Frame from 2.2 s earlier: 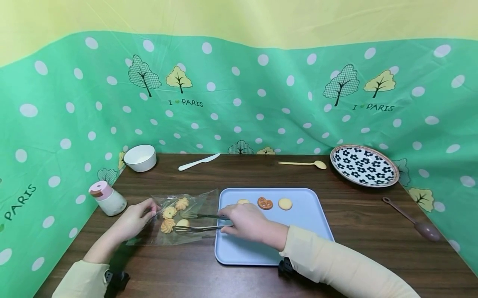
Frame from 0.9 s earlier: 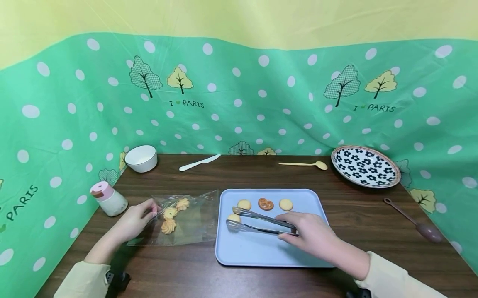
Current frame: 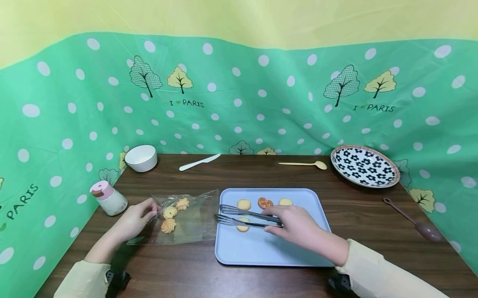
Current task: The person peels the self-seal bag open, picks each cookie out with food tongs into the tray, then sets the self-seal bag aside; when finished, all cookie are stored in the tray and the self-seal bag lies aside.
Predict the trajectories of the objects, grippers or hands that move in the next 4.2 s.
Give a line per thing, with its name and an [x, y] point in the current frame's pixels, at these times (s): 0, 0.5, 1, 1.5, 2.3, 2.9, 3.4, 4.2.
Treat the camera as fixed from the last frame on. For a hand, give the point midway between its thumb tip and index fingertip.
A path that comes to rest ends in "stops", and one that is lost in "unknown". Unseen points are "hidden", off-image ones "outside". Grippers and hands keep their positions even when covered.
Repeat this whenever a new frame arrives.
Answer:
metal food tongs: [249, 218] [221, 217] [200, 222] [195, 221] [205, 220] [215, 218] [258, 217] [295, 227]
swirl butter cookie: [168, 225] [168, 225] [168, 225] [169, 224] [180, 224] [189, 221] [229, 213] [265, 221]
right hand: [270, 223] [239, 220] [220, 223] [212, 222] [223, 221] [235, 220] [280, 223] [317, 236]

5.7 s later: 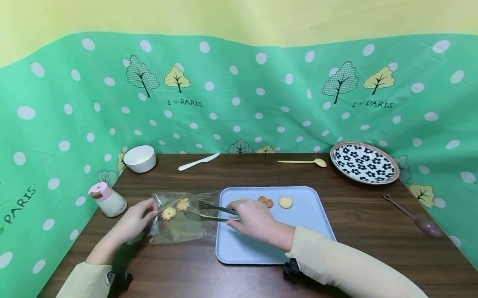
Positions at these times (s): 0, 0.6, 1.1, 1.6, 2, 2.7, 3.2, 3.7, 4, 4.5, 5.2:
metal food tongs: [216, 214] [202, 209] [210, 215] [206, 214] [211, 213] [257, 210] [299, 222] [318, 229] [317, 227] [281, 215] [221, 212]
flower-shaped cookie: [183, 204] [183, 204] [187, 210] [186, 211] [189, 210] [230, 204] [269, 210] [287, 218] stops
right hand: [233, 217] [221, 213] [226, 218] [223, 216] [228, 218] [278, 219] [322, 233] [339, 242] [339, 240] [303, 225] [239, 215]

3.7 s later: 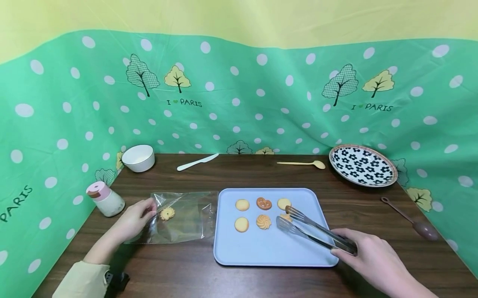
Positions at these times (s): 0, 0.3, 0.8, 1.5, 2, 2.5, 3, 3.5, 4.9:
metal food tongs: [317, 231] [316, 229] [280, 216] [220, 213] [194, 212] [189, 212] [191, 214] [210, 220] [279, 248]
chocolate chip cookie: [167, 214] [167, 214] [167, 214] [167, 214] [167, 214] [168, 212] [170, 212] [184, 217] [246, 243]
right hand: [338, 244] [338, 242] [302, 226] [238, 216] [214, 214] [207, 217] [210, 218] [229, 225] [301, 256]

